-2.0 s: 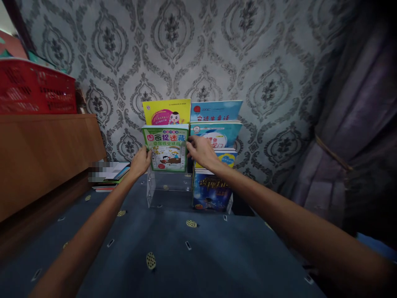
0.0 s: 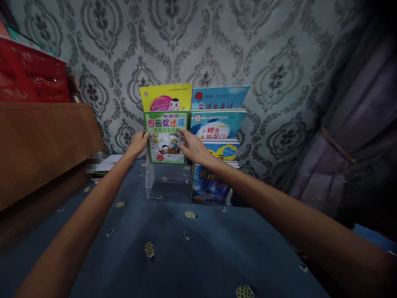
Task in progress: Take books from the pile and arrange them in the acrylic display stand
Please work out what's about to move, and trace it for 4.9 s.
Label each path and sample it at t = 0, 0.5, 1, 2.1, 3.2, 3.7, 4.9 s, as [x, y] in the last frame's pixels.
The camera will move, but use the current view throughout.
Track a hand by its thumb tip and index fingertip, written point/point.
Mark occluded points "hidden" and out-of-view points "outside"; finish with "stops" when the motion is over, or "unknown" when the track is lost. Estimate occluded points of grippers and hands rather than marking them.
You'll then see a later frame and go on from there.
thin white booklet: [109, 162] [109, 162] [109, 162] [109, 162] [107, 172] [111, 201] [160, 251]
left hand: [148, 133]/[149, 139] [145, 125]/[150, 135] [145, 127]/[152, 132] [131, 168]/[129, 166] [110, 180]/[112, 178] [116, 210]/[120, 212] [147, 220]/[149, 216]
right hand: [179, 144]/[173, 131] [180, 142]/[175, 129] [185, 146]/[179, 133] [169, 220]/[159, 211] [169, 232]/[163, 233] [169, 231]/[163, 233] [171, 275]/[167, 254]

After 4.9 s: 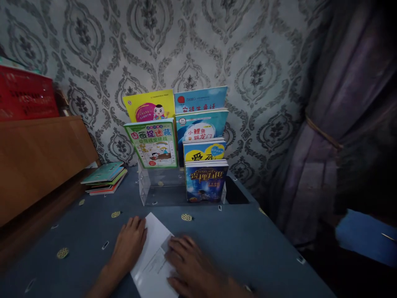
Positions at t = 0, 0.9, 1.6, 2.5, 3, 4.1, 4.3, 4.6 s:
thin white booklet: [155, 258] [183, 253] [212, 252] [220, 252] [228, 252] [221, 260] stops
left hand: [142, 227]/[145, 223] [163, 244]/[166, 233] [193, 251]/[196, 241] [195, 252]/[197, 240] [226, 259]/[238, 252] [180, 228]/[186, 226] [180, 229]/[186, 226] [185, 239]/[185, 227]
right hand: [168, 283]/[163, 260] [193, 249]/[183, 238] [213, 246]/[200, 236] [234, 241]/[223, 226] [246, 231]/[234, 222] [193, 251]/[176, 243] [188, 263]/[173, 256] outside

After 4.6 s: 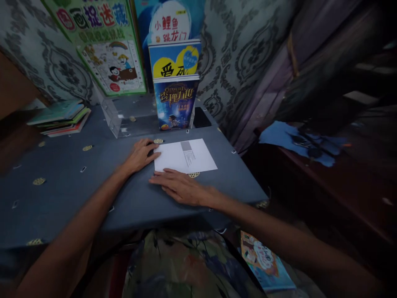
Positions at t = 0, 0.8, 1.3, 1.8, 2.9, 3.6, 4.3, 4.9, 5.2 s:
thin white booklet: [184, 156] [185, 157] [185, 163] [174, 145] [140, 125] [89, 18] [107, 47] [112, 52] [108, 39]
left hand: [159, 152]/[160, 146] [179, 152]/[172, 145] [178, 150]/[170, 146] [160, 126]/[147, 129] [118, 125]/[125, 128] [50, 23]/[59, 28] [77, 50]/[79, 50] [82, 49]/[85, 54] [80, 45]/[84, 44]
right hand: [163, 188]/[147, 184] [209, 179]/[200, 168] [212, 168]/[212, 151] [199, 139]/[193, 142] [152, 128]/[152, 134] [124, 20]/[118, 30] [130, 36]/[123, 44] [132, 35]/[119, 36] [130, 34]/[125, 35]

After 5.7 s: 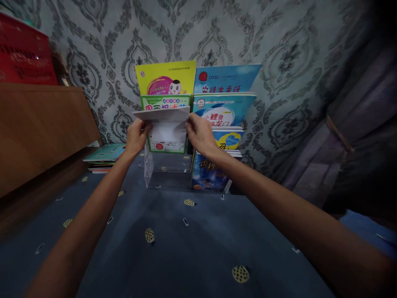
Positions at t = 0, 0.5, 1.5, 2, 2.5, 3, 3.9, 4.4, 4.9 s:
thin white booklet: [166, 124] [167, 128] [166, 132] [166, 129] stops
teal paperback book: [105, 153] [105, 153] [105, 153] [104, 152] [108, 152] [106, 159] [110, 179] [108, 201] [118, 215]
left hand: [149, 125]/[151, 124] [150, 134]/[151, 133] [148, 137]/[145, 131] [112, 158]/[111, 153] [107, 160]/[110, 157] [111, 168]/[112, 166] [110, 161]/[102, 161] [108, 183]/[99, 180] [113, 196]/[101, 197]
right hand: [187, 123]/[182, 125] [189, 126]/[182, 114] [182, 138]/[175, 125] [172, 203]/[159, 198] [175, 218]/[165, 213] [175, 220]/[166, 218] [175, 220]/[165, 219] [174, 220]/[164, 218] [181, 209]/[170, 206]

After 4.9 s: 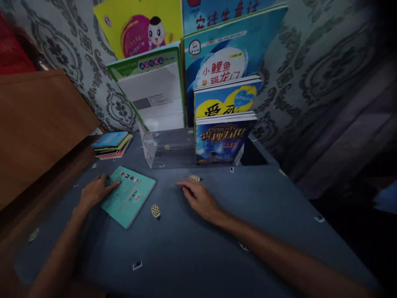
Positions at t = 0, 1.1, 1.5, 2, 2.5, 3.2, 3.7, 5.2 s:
teal paperback book: [127, 196] [214, 225] [219, 226] [221, 225] [218, 230] [217, 239] [213, 240] [232, 237]
left hand: [119, 181]/[110, 182] [173, 206]/[172, 211] [196, 189]/[197, 192] [188, 187]/[189, 189] [182, 186]/[186, 186] [222, 216]/[225, 206] [183, 207]/[188, 197] [193, 217]/[207, 215]
right hand: [184, 187]/[172, 185] [189, 211]/[175, 197] [209, 212]/[207, 187] [233, 209]/[229, 186] [237, 201]/[229, 188] [240, 202]/[232, 199] [233, 203]/[227, 200] [292, 274]/[266, 258]

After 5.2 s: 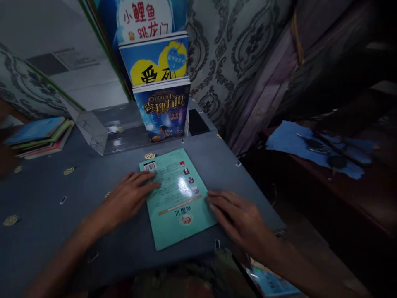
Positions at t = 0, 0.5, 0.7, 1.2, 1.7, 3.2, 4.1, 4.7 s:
teal paperback book: [177, 195] [181, 198] [177, 197] [172, 196] [176, 197] [175, 196] [170, 198] [167, 199]
left hand: [147, 191]/[161, 184] [163, 180]/[167, 172] [163, 178]/[169, 169] [168, 170]/[168, 169] [202, 167]/[190, 164] [197, 162]/[192, 153] [199, 177]/[191, 170] [167, 164]/[169, 154]
right hand: [216, 206]/[202, 202] [154, 174]/[146, 165] [169, 162]/[161, 154] [190, 136]/[185, 147] [197, 129]/[191, 142] [200, 128]/[195, 142] [185, 149]/[194, 159] [186, 148]/[192, 158]

